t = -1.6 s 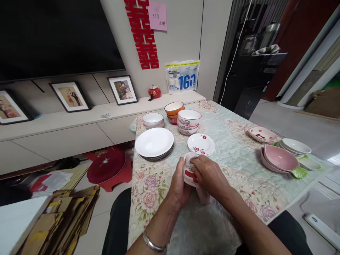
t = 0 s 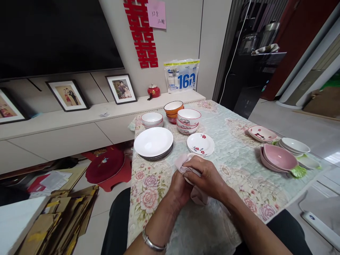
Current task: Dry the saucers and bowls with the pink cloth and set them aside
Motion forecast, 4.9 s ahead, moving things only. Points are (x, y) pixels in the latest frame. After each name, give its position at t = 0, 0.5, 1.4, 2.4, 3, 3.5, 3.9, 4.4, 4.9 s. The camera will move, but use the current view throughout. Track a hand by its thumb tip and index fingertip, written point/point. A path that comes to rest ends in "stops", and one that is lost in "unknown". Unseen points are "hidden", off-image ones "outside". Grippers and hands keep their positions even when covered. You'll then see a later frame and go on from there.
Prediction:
small cream square dish with a red-scarfed bear: (188, 178) (193, 163) (194, 172) (193, 172) (192, 169) stops
pink cloth: (197, 191) (189, 172) (210, 198) (206, 199) stops
left hand: (195, 163)/(195, 164) (190, 159)/(195, 164) stops
right hand: (187, 171)/(182, 169) (194, 179)/(191, 183) (199, 174)/(198, 177) (200, 169)/(197, 168) (194, 173)/(193, 176) (193, 172)/(192, 175) (194, 171)/(192, 174) (197, 169)/(194, 172) (193, 171)/(191, 174)

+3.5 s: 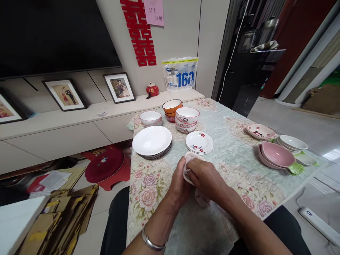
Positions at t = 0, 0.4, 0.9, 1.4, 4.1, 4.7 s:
small cream square dish with a red-scarfed bear: (189, 169) (189, 169) (191, 170) (189, 169) hidden (188, 161)
right hand: (192, 170)/(190, 173) (192, 169)/(190, 172) (195, 167)/(193, 170) (191, 170)/(189, 172) (191, 177)/(191, 181) (192, 172)/(190, 175)

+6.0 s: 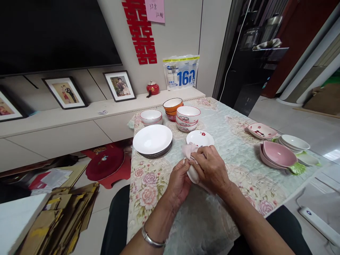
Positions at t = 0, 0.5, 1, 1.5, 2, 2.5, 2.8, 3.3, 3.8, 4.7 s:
small cream square dish with a red-scarfed bear: (193, 174) (200, 165) (195, 163) (190, 168) (187, 166) stops
pink cloth: (191, 152) (216, 177) (208, 178) (206, 183) (209, 185) (207, 192) stops
left hand: (193, 161)/(193, 160) (193, 159)/(198, 156) (186, 154)/(192, 154) (178, 151)/(193, 153) (172, 151)/(188, 149) stops
right hand: (193, 158)/(192, 157) (207, 146)/(202, 150) (201, 155)/(204, 159) (200, 159)/(198, 161) (202, 156)/(196, 150) (196, 166)/(188, 161) (195, 167)/(190, 167) (195, 168)/(191, 169) (195, 167)/(190, 167) (200, 167)/(192, 155)

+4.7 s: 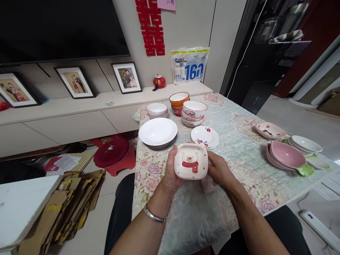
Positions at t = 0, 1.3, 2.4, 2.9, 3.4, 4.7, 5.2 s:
small cream square dish with a red-scarfed bear: (191, 161) (193, 164) (189, 160) (197, 166) (193, 162) (194, 164) (196, 166)
pink cloth: (208, 184) (196, 159) (206, 181) (213, 186) (208, 183) (209, 185) (210, 186)
left hand: (178, 144)/(193, 144) (187, 149)/(195, 147) (177, 146)/(190, 144) (186, 148)/(199, 150) (181, 148)/(193, 148) (182, 148)/(192, 150) (185, 149)/(196, 152)
right hand: (203, 162)/(196, 150) (201, 168)/(196, 170) (202, 160)/(203, 161) (208, 155)/(203, 153) (204, 155)/(205, 162) (202, 155)/(205, 163) (204, 153)/(206, 160)

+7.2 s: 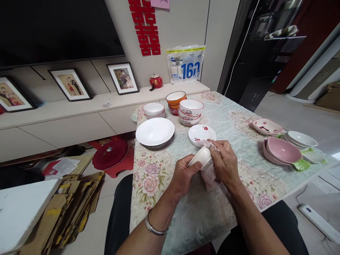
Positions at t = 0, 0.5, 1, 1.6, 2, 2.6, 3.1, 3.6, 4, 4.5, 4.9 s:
left hand: (203, 162)/(204, 160) (203, 162)/(205, 158) (202, 162)/(204, 156) (198, 160)/(201, 155) (197, 159)/(200, 152) (197, 158)/(200, 155) (196, 157)/(199, 155) (197, 157)/(199, 154) (198, 159)/(199, 153) (200, 160)/(200, 156) (200, 161)/(201, 157)
right hand: (211, 149)/(206, 141) (214, 149)/(206, 143) (211, 151)/(206, 149) (212, 148)/(207, 144) (211, 147)/(206, 146) (210, 148)/(205, 147) (210, 148)/(205, 148) (212, 149)/(208, 145) (213, 149)/(210, 147) stops

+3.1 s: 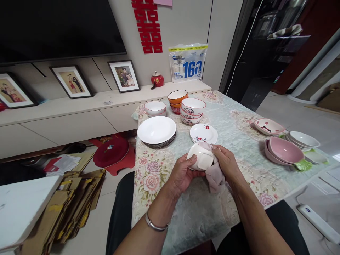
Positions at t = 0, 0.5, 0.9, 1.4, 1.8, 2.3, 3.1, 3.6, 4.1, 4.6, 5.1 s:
pink cloth: (215, 175) (212, 177) (214, 173) (214, 170) (216, 171) (216, 171) (221, 171) (216, 169) (213, 171) (213, 171) (210, 178)
left hand: (198, 156)/(201, 153) (200, 156)/(201, 152) (200, 157)/(201, 151) (203, 159)/(202, 154) (203, 160)/(203, 156) (200, 158)/(200, 152) (195, 155)/(199, 152) (201, 158)/(198, 160) (195, 154)/(193, 156) (197, 156)/(193, 157) (198, 157)/(196, 158)
right hand: (212, 147)/(206, 146) (214, 148)/(210, 144) (215, 147)/(212, 145) (214, 147)/(212, 147) (215, 146)/(213, 147) (213, 147)/(214, 148) (217, 147)/(213, 144) (213, 151)/(212, 144) (210, 149)/(211, 149) (209, 149)/(211, 150) (204, 153)/(207, 153)

